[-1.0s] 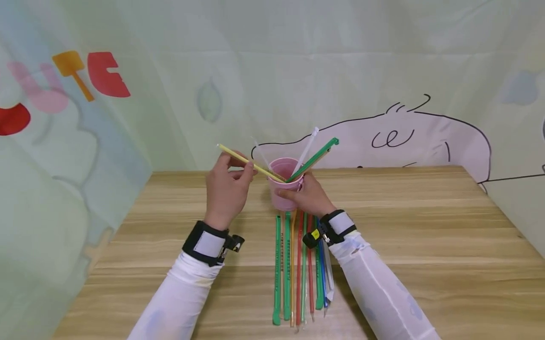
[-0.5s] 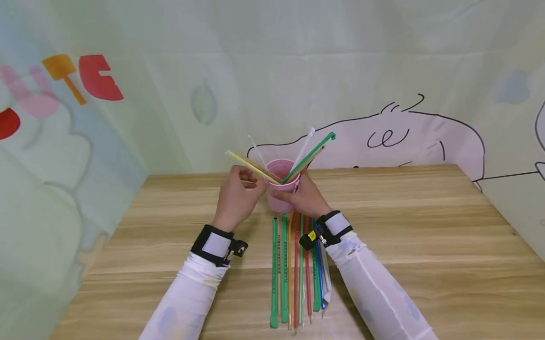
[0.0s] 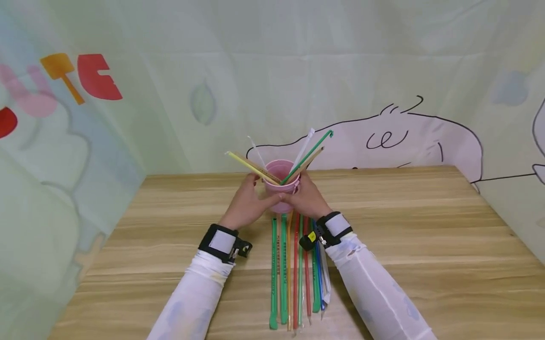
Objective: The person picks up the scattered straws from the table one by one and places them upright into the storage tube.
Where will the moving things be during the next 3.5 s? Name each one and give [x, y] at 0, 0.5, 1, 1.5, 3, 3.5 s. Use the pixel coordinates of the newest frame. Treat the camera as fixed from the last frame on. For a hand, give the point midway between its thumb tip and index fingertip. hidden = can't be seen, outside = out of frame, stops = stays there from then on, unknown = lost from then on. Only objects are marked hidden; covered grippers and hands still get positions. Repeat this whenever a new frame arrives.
white paper-wrapped straw: [325, 269] [325, 269] [325, 269] [325, 269] [329, 233] [332, 209]
left hand: [263, 181] [270, 179] [277, 180] [273, 182] stops
right hand: [271, 181] [269, 180] [269, 182] [292, 198] [320, 210] [331, 184]

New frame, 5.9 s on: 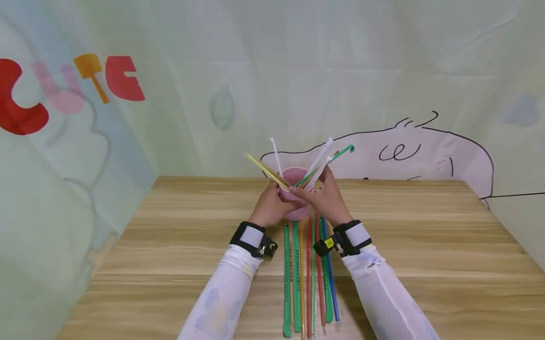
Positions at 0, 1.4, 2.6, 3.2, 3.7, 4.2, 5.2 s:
green wrapped straw: [287, 280] [287, 280] [271, 274] [271, 204] [259, 162] [268, 169] [272, 172]
left hand: [288, 189] [271, 214] [267, 232] [254, 180] [236, 153] [251, 163] [276, 182]
right hand: [292, 175] [280, 185] stops

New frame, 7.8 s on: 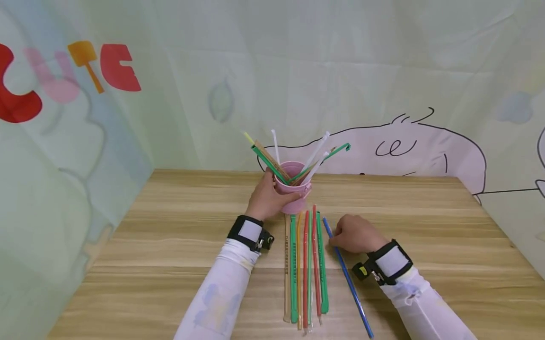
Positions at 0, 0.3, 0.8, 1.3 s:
blue straw: [347, 277] [349, 271] [351, 246] [351, 215]
right hand: [323, 242] [325, 236] [335, 213] [346, 190]

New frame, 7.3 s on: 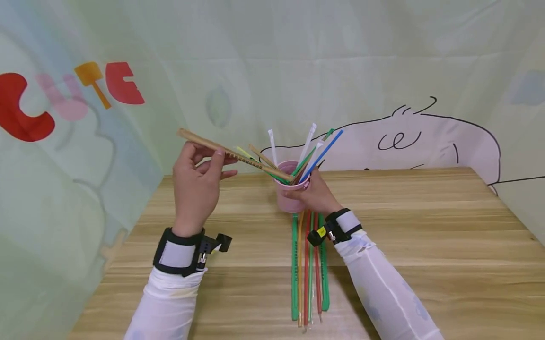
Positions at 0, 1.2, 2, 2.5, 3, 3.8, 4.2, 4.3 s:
brown paper-wrapped straw: [236, 155] [265, 165] stops
green wrapped straw: [324, 263] [324, 263] [324, 263] [324, 263] [324, 263] [335, 252] [339, 249] [342, 243]
left hand: [215, 150] [255, 167] [281, 175] stops
right hand: [280, 178] [281, 179] [281, 178] [276, 180] [306, 201] [322, 231] [321, 228] [322, 224]

